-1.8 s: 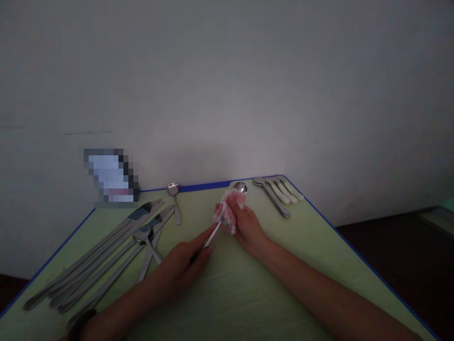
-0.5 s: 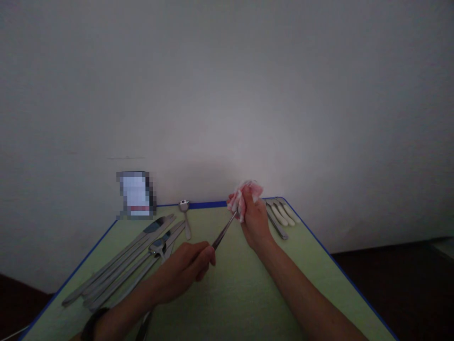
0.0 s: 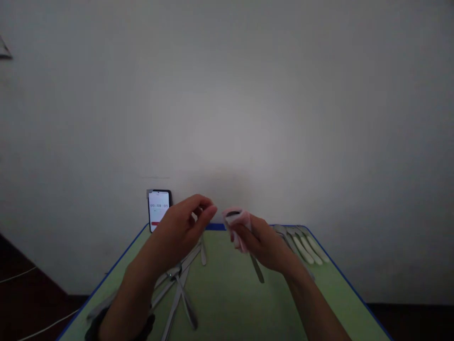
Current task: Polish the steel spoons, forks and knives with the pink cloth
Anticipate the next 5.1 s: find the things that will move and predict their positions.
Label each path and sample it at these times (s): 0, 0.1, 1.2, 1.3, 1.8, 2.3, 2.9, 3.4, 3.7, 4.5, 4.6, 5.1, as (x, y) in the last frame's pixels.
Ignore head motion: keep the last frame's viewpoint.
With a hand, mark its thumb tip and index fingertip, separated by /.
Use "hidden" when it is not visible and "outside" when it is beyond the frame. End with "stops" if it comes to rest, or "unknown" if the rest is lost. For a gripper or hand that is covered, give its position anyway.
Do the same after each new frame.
large steel spoon: (248, 246) (240, 245) (230, 234) (231, 238) (238, 253) (240, 248) (247, 259) (241, 249) (252, 262) (239, 248) (239, 249) (228, 239)
pink and white cloth: (238, 228) (231, 233) (260, 249) (261, 252) (240, 261) (242, 255) (256, 267) (272, 260) (253, 270) (286, 267) (289, 273) (272, 253)
left hand: (216, 206)/(212, 213) (218, 214)/(218, 217) (201, 207)/(196, 235) (205, 209)/(198, 245) (233, 240)/(223, 258) (236, 244)/(227, 251) (238, 256)/(230, 265) (226, 240)/(218, 246) (234, 253)/(232, 253) (213, 233)/(214, 243) (215, 234)/(216, 246) (211, 228)/(206, 242)
right hand: (232, 221)/(231, 235) (226, 229)/(224, 242) (252, 247)/(257, 259) (253, 250)/(260, 262) (232, 260)/(234, 269) (234, 255)/(235, 261) (249, 269)/(255, 275) (263, 263)/(268, 268) (242, 267)/(252, 278) (275, 270)/(284, 279) (282, 280)/(285, 282) (260, 251)/(281, 270)

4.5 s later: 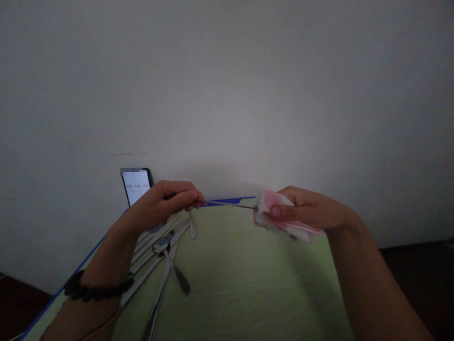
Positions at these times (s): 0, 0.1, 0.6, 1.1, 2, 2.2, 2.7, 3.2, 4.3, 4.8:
large steel spoon: (227, 204) (227, 205) (215, 199) (219, 202) (234, 219) (242, 220) (221, 206) (225, 207) (217, 202) (215, 205)
pink and white cloth: (279, 213) (283, 217) (264, 204) (282, 210) (249, 223) (238, 223) (265, 210) (262, 212) (270, 209) (272, 216)
left hand: (197, 193)/(200, 206) (200, 194)/(203, 208) (195, 191)/(192, 209) (200, 193)/(196, 212) (218, 208)/(209, 224) (228, 213)/(218, 226) (203, 197)/(195, 213) (206, 200)/(199, 213) (199, 191)/(191, 211) (197, 194)/(185, 212)
right hand: (268, 215)/(278, 228) (276, 221)/(279, 230) (251, 203)/(275, 221) (277, 206)/(277, 219) (238, 225)/(253, 237) (229, 224)/(239, 233) (255, 210)/(271, 223) (252, 210)/(268, 223) (260, 203)/(275, 222) (260, 215)/(277, 229)

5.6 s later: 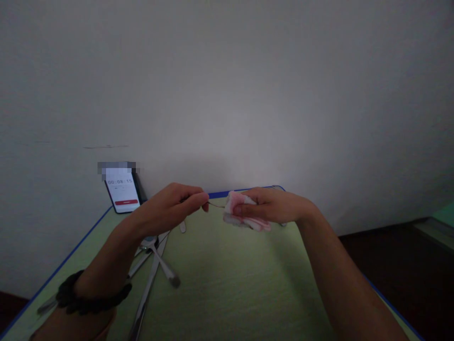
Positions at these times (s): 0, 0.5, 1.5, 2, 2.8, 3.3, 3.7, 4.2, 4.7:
large steel spoon: (223, 207) (227, 204) (230, 190) (220, 179) (225, 190) (215, 217) (214, 214) (212, 217) (214, 187)
pink and white cloth: (243, 211) (231, 206) (235, 180) (239, 173) (235, 180) (237, 222) (231, 220) (233, 223) (238, 185)
left hand: (206, 195)/(202, 212) (214, 187)/(203, 209) (231, 218)/(218, 226) (214, 193)/(220, 196) (221, 198)/(225, 200) (203, 217)/(201, 224) (208, 214)/(205, 224) (203, 214)/(204, 224) (198, 193)/(198, 203)
right hand: (234, 211)/(243, 218) (219, 207)/(227, 216) (237, 163)/(225, 172) (247, 157)/(231, 168) (238, 170)/(233, 177) (234, 219)/(232, 224) (226, 222)/(227, 224) (225, 222)/(226, 229) (232, 173)/(230, 181)

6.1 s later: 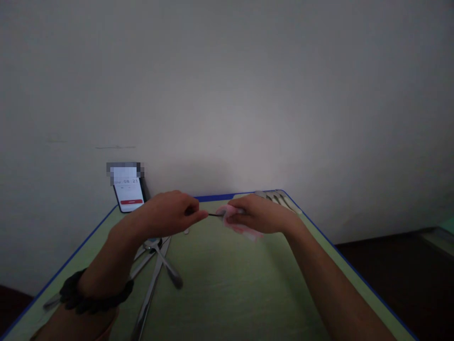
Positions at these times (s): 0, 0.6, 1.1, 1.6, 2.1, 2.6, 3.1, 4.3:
large steel spoon: (214, 215) (209, 191) (222, 192) (229, 188) (218, 181) (219, 215) (216, 221) (219, 220)
pink and white cloth: (238, 221) (233, 186) (244, 184) (236, 184) (242, 181) (246, 221) (231, 228) (240, 228)
left hand: (208, 214)/(190, 222) (205, 193)/(184, 207) (220, 193)/(203, 208) (224, 196)/(219, 210) (210, 188)/(193, 206) (214, 215)/(189, 229) (217, 218)/(188, 231) unknown
right hand: (229, 218)/(229, 225) (232, 174)/(227, 180) (254, 170)/(236, 171) (247, 173)/(223, 179) (239, 170)/(235, 178) (239, 218)/(242, 225) (226, 228)/(223, 233) (228, 224)/(235, 240)

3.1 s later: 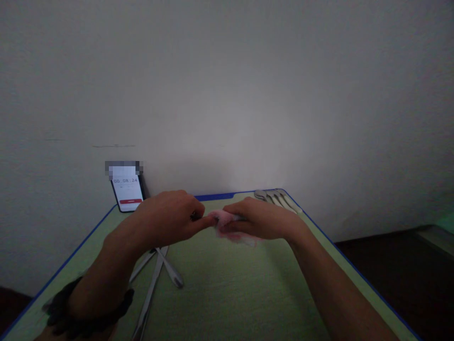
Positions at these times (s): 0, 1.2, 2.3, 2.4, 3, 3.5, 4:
large steel spoon: (216, 220) (219, 219) (221, 200) (221, 200) (225, 184) (230, 188) (234, 178)
pink and white cloth: (231, 226) (240, 226) (234, 199) (235, 197) (238, 184) (246, 179) (235, 187)
right hand: (227, 227)/(224, 232) (229, 223)/(235, 238) (230, 203)/(230, 208) (231, 200)/(233, 208) (236, 169)/(220, 179) (245, 163)/(235, 170) (234, 172)/(226, 180)

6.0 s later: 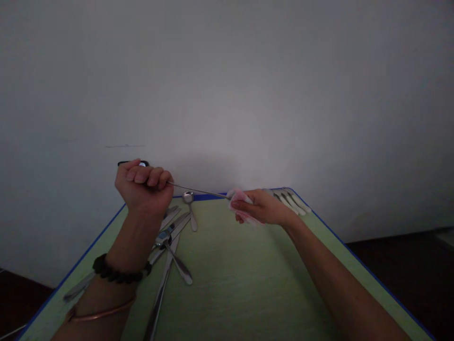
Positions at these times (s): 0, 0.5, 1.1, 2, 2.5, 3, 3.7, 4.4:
large steel spoon: (187, 189) (192, 199) (198, 208) (198, 206) (167, 193) (195, 198) (200, 208) (204, 208)
pink and white cloth: (242, 206) (227, 218) (220, 225) (223, 230) (237, 233) (233, 244) (237, 240) (224, 223)
left hand: (140, 161)/(129, 179) (160, 162)/(146, 179) (173, 165)/(157, 180) (171, 161)/(158, 180) (127, 153)/(115, 172) (162, 162)/(152, 180) (177, 164)/(183, 162) (175, 167)/(180, 183)
right hand: (232, 203)/(237, 218) (225, 225)/(233, 226) (215, 230)/(219, 232) (214, 225)/(220, 238) (229, 232)/(233, 233) (227, 215)/(226, 227) (235, 242)/(235, 233) (225, 213)/(221, 220)

